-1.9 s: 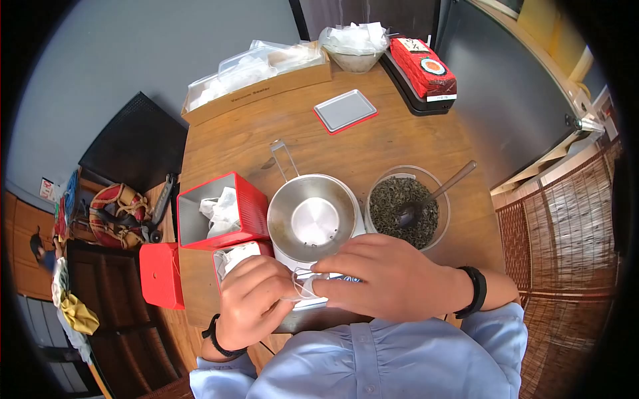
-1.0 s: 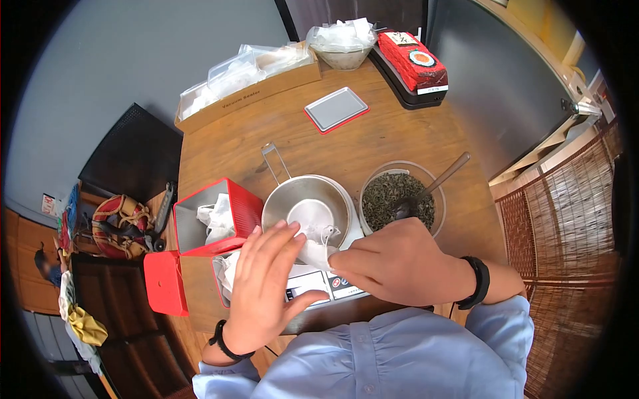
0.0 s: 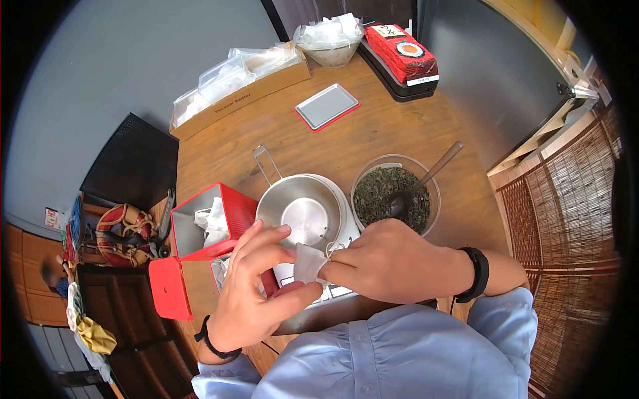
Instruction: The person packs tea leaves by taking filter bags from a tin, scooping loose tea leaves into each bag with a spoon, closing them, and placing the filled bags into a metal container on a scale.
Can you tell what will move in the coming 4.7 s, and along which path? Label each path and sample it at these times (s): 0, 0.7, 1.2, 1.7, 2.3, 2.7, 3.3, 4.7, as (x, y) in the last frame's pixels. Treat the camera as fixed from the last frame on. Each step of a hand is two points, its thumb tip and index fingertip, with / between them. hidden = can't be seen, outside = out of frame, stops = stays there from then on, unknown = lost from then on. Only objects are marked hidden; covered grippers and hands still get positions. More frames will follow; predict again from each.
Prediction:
metal spoon: (421, 183) (421, 183) (421, 183) (419, 186) (419, 198) (426, 192) (428, 182) (421, 163)
white drawstring filter bag: (310, 263) (314, 270) (334, 265) (318, 224) (328, 213) (330, 211) (353, 208) (256, 214)
left hand: (312, 296)/(316, 289) (296, 297)/(299, 284) (320, 287)/(335, 219) (307, 241)/(307, 210) (311, 230)/(309, 203) (315, 229)/(313, 201) (337, 224)/(337, 194) (283, 223)/(268, 189)
right hand: (345, 280)/(334, 270) (351, 282)/(341, 272) (372, 268)/(348, 264) (443, 178)/(445, 161) (439, 197)/(438, 189) (445, 189)/(440, 179) (454, 176)/(448, 166) (447, 143)/(448, 135)

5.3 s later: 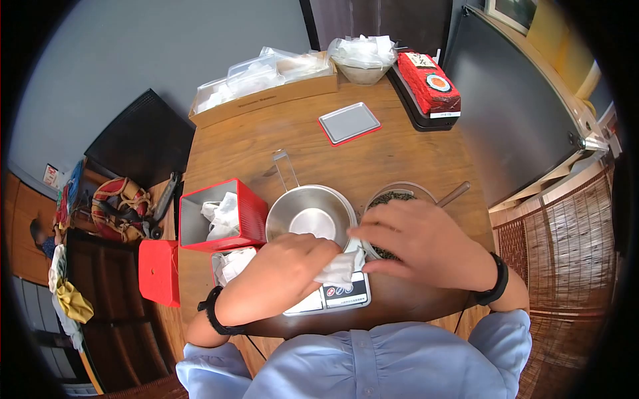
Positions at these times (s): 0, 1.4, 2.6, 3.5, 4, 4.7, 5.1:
white drawstring filter bag: (337, 267) (293, 221) (321, 230) (223, 217) stops
white drawstring filter bag: hidden hidden hidden (234, 276) (234, 276) (229, 276) (246, 280)
left hand: (320, 279)/(335, 254) (286, 238)/(284, 203) (290, 255)/(298, 244) (186, 269)/(192, 244) (231, 290)/(241, 273) (212, 271)/(219, 261) (237, 270)/(233, 259)
right hand: (370, 259)/(363, 228) (375, 247)/(360, 202) unknown

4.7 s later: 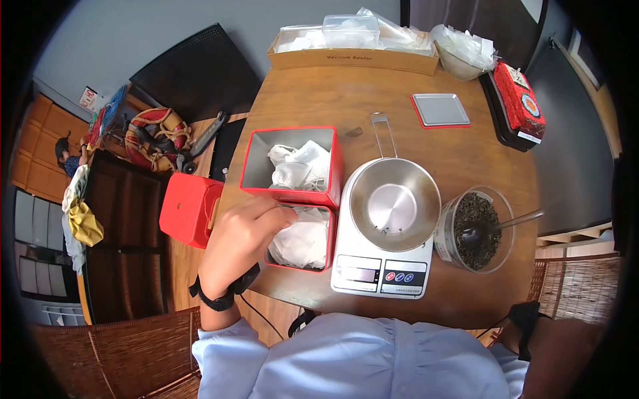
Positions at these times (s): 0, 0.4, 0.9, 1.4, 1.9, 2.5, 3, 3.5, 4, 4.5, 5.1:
white drawstring filter bag: (301, 237) (358, 253) (433, 282) (402, 258) (414, 281) (410, 320) (442, 273) (439, 236) (435, 222) (432, 219) (455, 214)
left hand: (277, 226)/(290, 216) (343, 238)/(346, 223) (452, 269)/(462, 249) (418, 231)/(416, 211) (428, 259)/(426, 243) (395, 342)/(402, 319) (430, 318)/(463, 275) (416, 245)/(449, 215) (410, 232)/(445, 204) (406, 230)/(438, 200) (448, 229)/(463, 194)

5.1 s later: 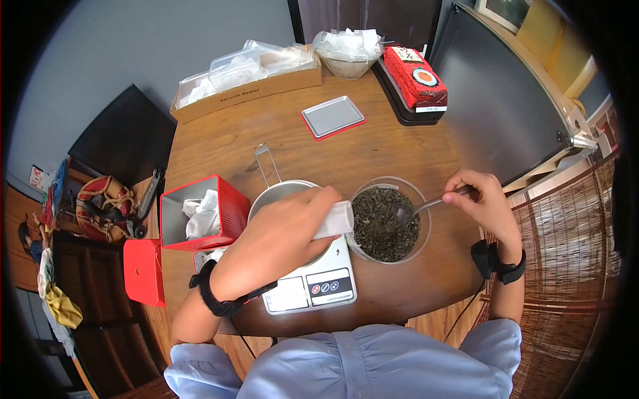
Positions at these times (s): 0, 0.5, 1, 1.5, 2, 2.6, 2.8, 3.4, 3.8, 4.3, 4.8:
metal spoon: (424, 205) (425, 186) (418, 189) (400, 185) (434, 164) (444, 184) (444, 184) (410, 208) (447, 178) stops
white drawstring filter bag: (334, 219) (354, 210) (361, 211) (359, 207) (339, 202) (351, 204) (350, 204) (346, 214) (320, 237) (319, 234) (329, 232)
left hand: (333, 236)/(336, 199) (356, 226)/(343, 199) (365, 228)/(354, 196) (366, 230)/(357, 190) (347, 224)/(338, 187) (356, 224)/(351, 190) (356, 225)/(352, 190) (352, 240)/(342, 187) (336, 259)/(330, 167) (305, 230)/(302, 219) (309, 249)/(323, 241)
right hand: (445, 198)/(451, 194) (445, 177)/(452, 173) (437, 186)/(453, 169) (420, 181)/(434, 158) (468, 155)/(481, 142) (474, 173)/(486, 168) (476, 169)/(488, 166) (421, 183)/(421, 162) (344, 237)/(339, 218) (353, 229)/(363, 215) (350, 234)/(358, 224)

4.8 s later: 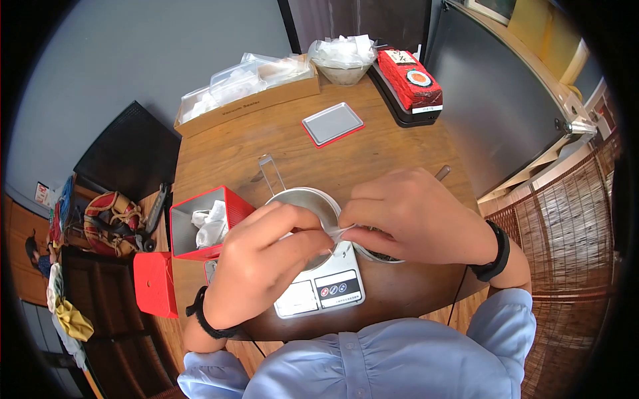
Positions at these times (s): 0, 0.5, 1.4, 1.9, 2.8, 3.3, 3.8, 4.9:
white drawstring filter bag: (332, 234) (311, 236) (296, 214) (299, 224) (203, 208) (211, 228) stops
white drawstring filter bag: hidden hidden hidden hidden (224, 282) (224, 282) (236, 276) (207, 284)
left hand: (314, 250)/(325, 242) (288, 232)/(293, 224) (242, 235)/(247, 224) (276, 254)/(278, 247) (177, 238)/(176, 225) (210, 277)/(212, 263) (245, 296)/(234, 278) (217, 284)/(207, 262)
right hand: (352, 234)/(358, 224) (335, 237)/(336, 220) (339, 202)/(335, 184) (377, 232)/(357, 196) (377, 243)/(354, 204) stops

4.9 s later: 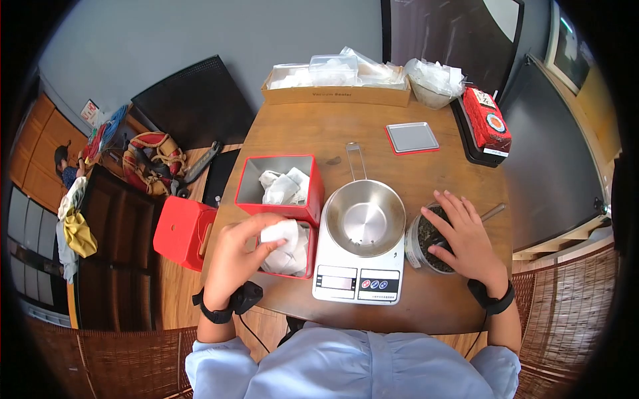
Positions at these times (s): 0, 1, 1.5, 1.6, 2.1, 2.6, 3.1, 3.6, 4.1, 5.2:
metal spoon: (485, 216) (485, 216) (471, 225) (473, 223) (467, 233) (491, 223) (479, 219) (466, 206) (490, 203) (500, 208)
white drawstring filter bag: (281, 235) (363, 239) (399, 218) (405, 218) (415, 216) (431, 219) (432, 222) (420, 215) (414, 208) (413, 225)
left hand: (280, 241)/(281, 217) (337, 248)/(347, 233) (370, 229)/(386, 213) (377, 228)/(397, 207) (391, 232)/(416, 199) (406, 231)/(431, 203) (407, 233)/(431, 206) (396, 233)/(422, 199) (390, 226)/(413, 192) (404, 240)/(433, 181)
right hand: (432, 249)/(424, 210) (445, 241)/(438, 200) (489, 235)/(487, 226) (488, 235)/(487, 228) (477, 238)/(478, 232) (502, 230)/(502, 223) (488, 227)/(486, 218) (487, 222)/(488, 212) (515, 213)/(520, 204) (427, 235)/(428, 225)

